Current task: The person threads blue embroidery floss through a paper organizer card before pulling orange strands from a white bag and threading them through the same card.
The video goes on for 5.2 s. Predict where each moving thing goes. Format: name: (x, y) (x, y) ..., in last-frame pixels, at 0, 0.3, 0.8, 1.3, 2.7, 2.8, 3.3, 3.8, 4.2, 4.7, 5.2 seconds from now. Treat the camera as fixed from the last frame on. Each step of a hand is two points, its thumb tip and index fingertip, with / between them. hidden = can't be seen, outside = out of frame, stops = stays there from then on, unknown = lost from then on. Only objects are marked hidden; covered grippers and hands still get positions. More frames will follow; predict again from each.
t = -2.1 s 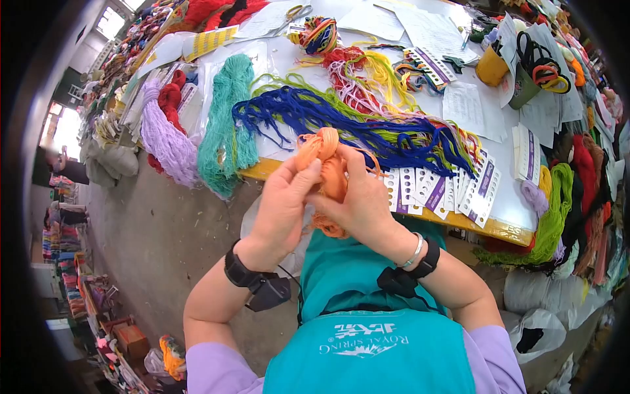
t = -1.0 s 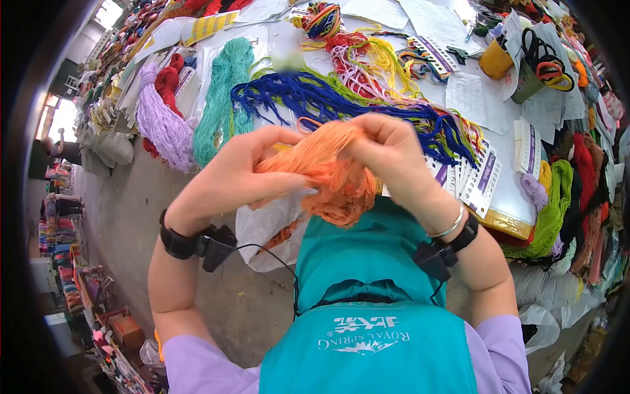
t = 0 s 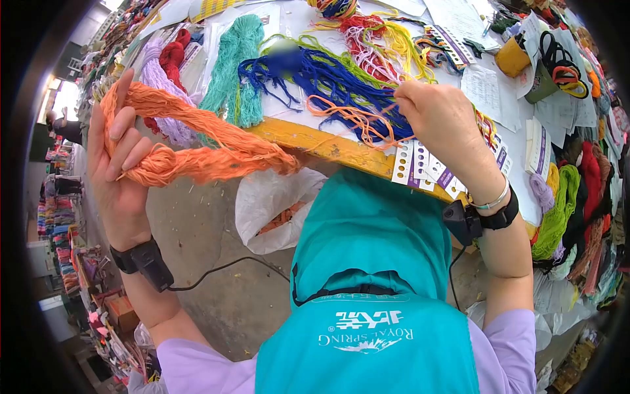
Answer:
orange floss skein: (177, 143) (242, 168) (367, 167) (360, 157) (201, 186) (219, 186) (205, 180) (177, 193) (186, 194) (162, 223) (166, 204)
left hand: (102, 109)/(132, 77) (205, 114)/(251, 105) (374, 145)/(394, 142) (383, 159)/(381, 136) (120, 172)/(149, 125) (141, 163)/(169, 130) (148, 153)/(176, 125) (68, 161)/(98, 144) (101, 156)/(99, 171) (74, 177)/(76, 217) (67, 212)/(87, 220)
right hand: (404, 96)/(406, 96) (370, 95)/(377, 124) (388, 168)/(385, 169) (396, 163)/(392, 164) (376, 129)/(355, 133) (370, 123)/(349, 127) (369, 109)/(347, 110) (276, 208)/(278, 212) (309, 179)/(307, 185) (276, 211)/(280, 214) (303, 196)/(307, 200)

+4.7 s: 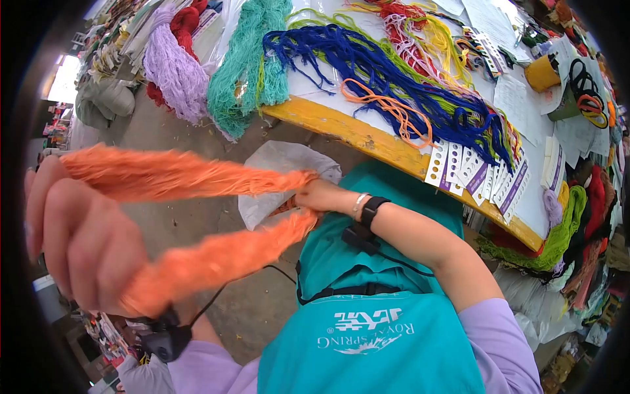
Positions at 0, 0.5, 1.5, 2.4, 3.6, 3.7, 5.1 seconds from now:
orange floss skein: (167, 217) (172, 191) (284, 159) (403, 180) (305, 161) (285, 161) (426, 154)
orange floss strand: hidden hidden hidden (426, 172) (493, 218) (502, 227) (472, 147)
left hand: (51, 169)/(55, 232) (50, 208)/(75, 214) (298, 134)/(336, 141) (419, 160)/(435, 160) (251, 112)/(254, 133) (210, 119)/(213, 138) (456, 149)/(456, 148)
right hand: (291, 200)/(295, 202) (322, 185)/(326, 190) (376, 123)/(355, 132) (428, 184)/(423, 183) (542, 222)/(536, 234) (548, 237)/(544, 248) (477, 152)/(475, 150)

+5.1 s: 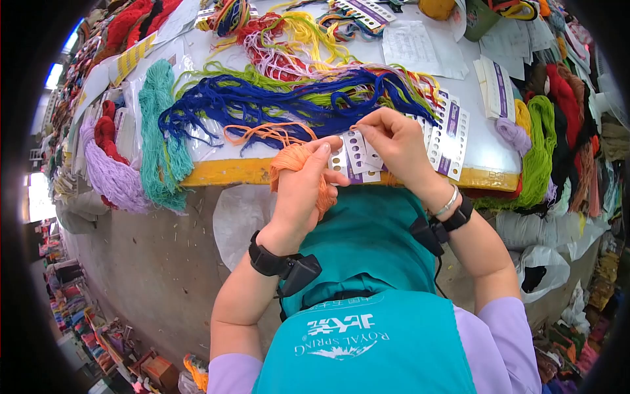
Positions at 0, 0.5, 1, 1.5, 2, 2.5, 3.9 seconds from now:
orange floss skein: (298, 167) (304, 157) (304, 160) (304, 155) (285, 156) (311, 150) (203, 177)
white and purple organizer card: (362, 155) (366, 156) (362, 163) (365, 164) (360, 169) (366, 172) (357, 171)
orange floss strand: (354, 130) (353, 133) (352, 145) (350, 146) (332, 152) (347, 141) (242, 126)
left hand: (327, 146)/(334, 142) (356, 150)/(352, 145) (346, 162)/(341, 150) (344, 151)/(345, 152) (325, 155)/(327, 158) (354, 151)/(350, 160) (149, 124)/(156, 113)
right hand: (362, 132)/(360, 131) (362, 129)/(360, 129) (359, 145)/(360, 143) (356, 148)/(359, 146) (345, 155)/(356, 148) (347, 143)/(356, 143) (352, 157)/(350, 140)

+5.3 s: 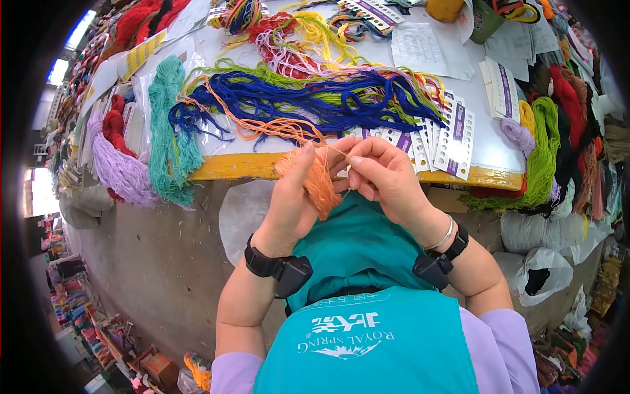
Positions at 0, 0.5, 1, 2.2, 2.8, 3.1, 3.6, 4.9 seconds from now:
orange floss skein: (313, 177) (316, 175) (309, 171) (235, 242) (314, 176) (324, 163) (336, 141) (329, 143)
white and purple organizer card: (399, 148) (399, 148) (399, 148) (399, 148) (399, 148) (398, 150) (397, 154) (387, 161)
orange floss strand: (340, 154) (338, 158) (342, 156) (490, 233) (366, 184) (372, 154) (383, 131) (371, 140)
left hand: (304, 140)/(350, 140) (325, 150)/(354, 140) (336, 162)/(344, 144) (122, 209)/(126, 208) (347, 174)/(358, 167) (360, 150)/(363, 150) (378, 138)/(378, 137) (362, 146)/(362, 152)
right hand: (355, 159)/(348, 160) (340, 169)/(337, 170) (358, 160)/(357, 162) (563, 215)/(560, 217) (376, 188)/(370, 165) (383, 153)/(381, 150) (390, 131)/(390, 132) (376, 141)/(377, 141)

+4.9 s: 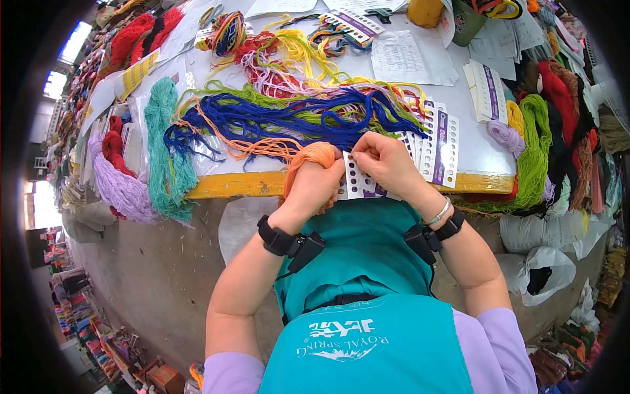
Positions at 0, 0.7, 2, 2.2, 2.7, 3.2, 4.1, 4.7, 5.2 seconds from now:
orange floss skein: (311, 161) (304, 159) (185, 150) (235, 175) (300, 193) (300, 193) (267, 209) (224, 227) (292, 195)
orange floss strand: (350, 156) (344, 149) (239, 141) (219, 141) hidden hidden hidden hidden hidden
orange floss strand: hidden hidden hidden hidden (322, 184) (323, 172) (374, 195) (478, 223) (367, 191)
left hand: (343, 162)/(343, 167) (343, 149)/(346, 167) (178, 116)/(188, 114) (221, 139)/(257, 125) (295, 164)/(337, 155) (300, 165)/(332, 155) (212, 168)/(219, 181) (134, 208)/(137, 218) (325, 190)/(338, 183)
right hand: (355, 157)/(357, 156) (347, 145)/(354, 149) (352, 165)/(352, 150) (349, 168)/(349, 154) (333, 178)/(331, 179) (328, 180)/(325, 177) (421, 191)/(418, 199) (563, 200)/(560, 200) (376, 202)/(373, 178)

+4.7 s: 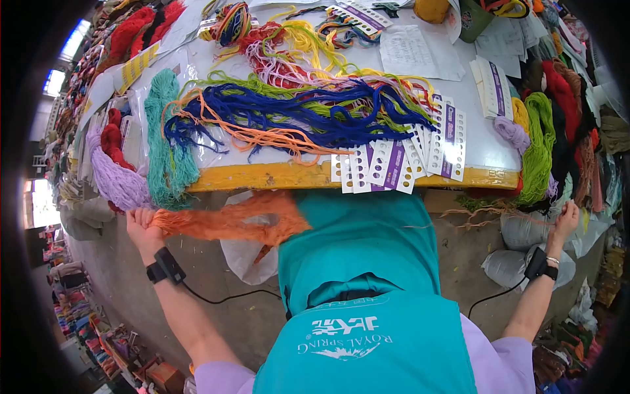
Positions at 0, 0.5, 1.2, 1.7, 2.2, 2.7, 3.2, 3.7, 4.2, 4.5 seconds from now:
orange floss skein: (226, 222) (304, 186) (332, 161) (334, 149) (322, 156) (321, 155) (304, 156) (307, 155) (295, 162) (220, 184)
white and purple organizer card: (394, 164) (398, 162) (401, 161) (406, 160) (383, 170) (379, 170) (372, 174) (371, 174) stops
orange floss strand: (482, 219) (383, 184) (385, 138) (391, 137) (367, 153) (363, 151) (348, 156) (349, 148) (337, 154) (278, 144)
left hand: (133, 202)/(136, 213) (339, 180)/(351, 173) (366, 144)/(368, 143) (370, 142)/(369, 151) (362, 161)/(354, 161) (356, 157)/(356, 154) (335, 159)/(335, 163) (348, 153)/(354, 162) (318, 142)/(313, 151) (191, 128)/(188, 135)
right hand: (565, 197)/(563, 197) (390, 194)/(386, 169) (391, 140)/(388, 142) (393, 139)/(391, 141) (374, 153)/(374, 153) (370, 152)/(371, 152) (364, 158)/(368, 156) (353, 150)/(364, 150) (356, 158)/(365, 146) (359, 163)/(363, 146)

